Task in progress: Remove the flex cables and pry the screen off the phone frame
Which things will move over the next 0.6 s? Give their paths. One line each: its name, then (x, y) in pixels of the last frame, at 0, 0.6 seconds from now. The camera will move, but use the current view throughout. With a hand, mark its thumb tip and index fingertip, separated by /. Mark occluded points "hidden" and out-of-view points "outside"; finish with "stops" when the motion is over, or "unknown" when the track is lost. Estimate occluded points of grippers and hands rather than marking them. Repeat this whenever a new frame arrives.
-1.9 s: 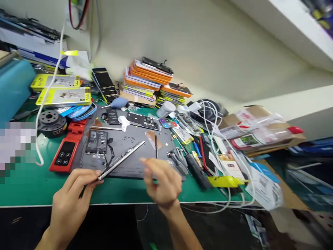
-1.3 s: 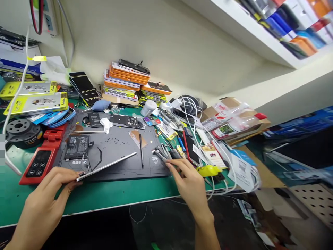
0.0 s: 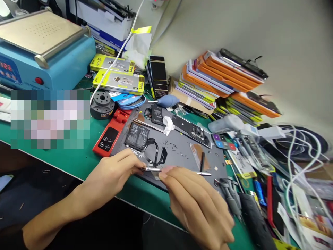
right hand: (169, 181)/(162, 176) (174, 189)/(157, 179)

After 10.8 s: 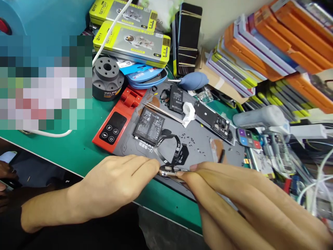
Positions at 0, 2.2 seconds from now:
opened phone frame with screen and flex cables: (180, 172) (203, 175)
right hand: (200, 196)/(181, 184) (196, 198)/(188, 186)

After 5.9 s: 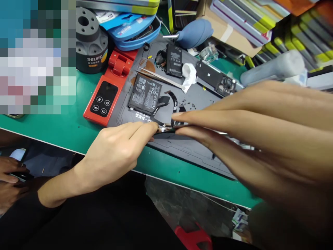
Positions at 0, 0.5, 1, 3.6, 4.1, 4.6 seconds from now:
opened phone frame with screen and flex cables: (174, 128) (174, 132) (170, 132) (171, 136) (195, 136) (167, 137)
left hand: (144, 131)/(153, 129) (143, 133)/(152, 132) (145, 133)/(154, 132) (145, 137)/(152, 137) stops

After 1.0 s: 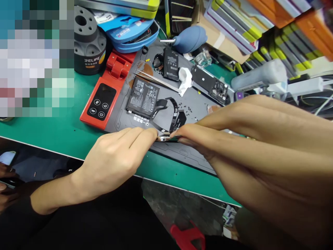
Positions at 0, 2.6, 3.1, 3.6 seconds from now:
opened phone frame with screen and flex cables: (169, 138) (171, 141) (194, 142) (167, 142)
left hand: (144, 138)/(153, 136) (145, 143)/(151, 142) stops
right hand: (197, 133)/(174, 139) (176, 156)/(170, 153) unknown

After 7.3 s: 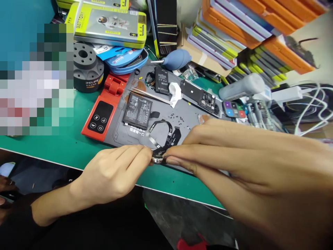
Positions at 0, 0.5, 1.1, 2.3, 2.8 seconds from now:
opened phone frame with screen and flex cables: (162, 158) (190, 150) (199, 179) (215, 177) (224, 160)
left hand: (141, 158)/(150, 151) (142, 155)/(149, 148) (141, 164)/(163, 165) (164, 176)/(184, 196) (187, 151)/(216, 151)

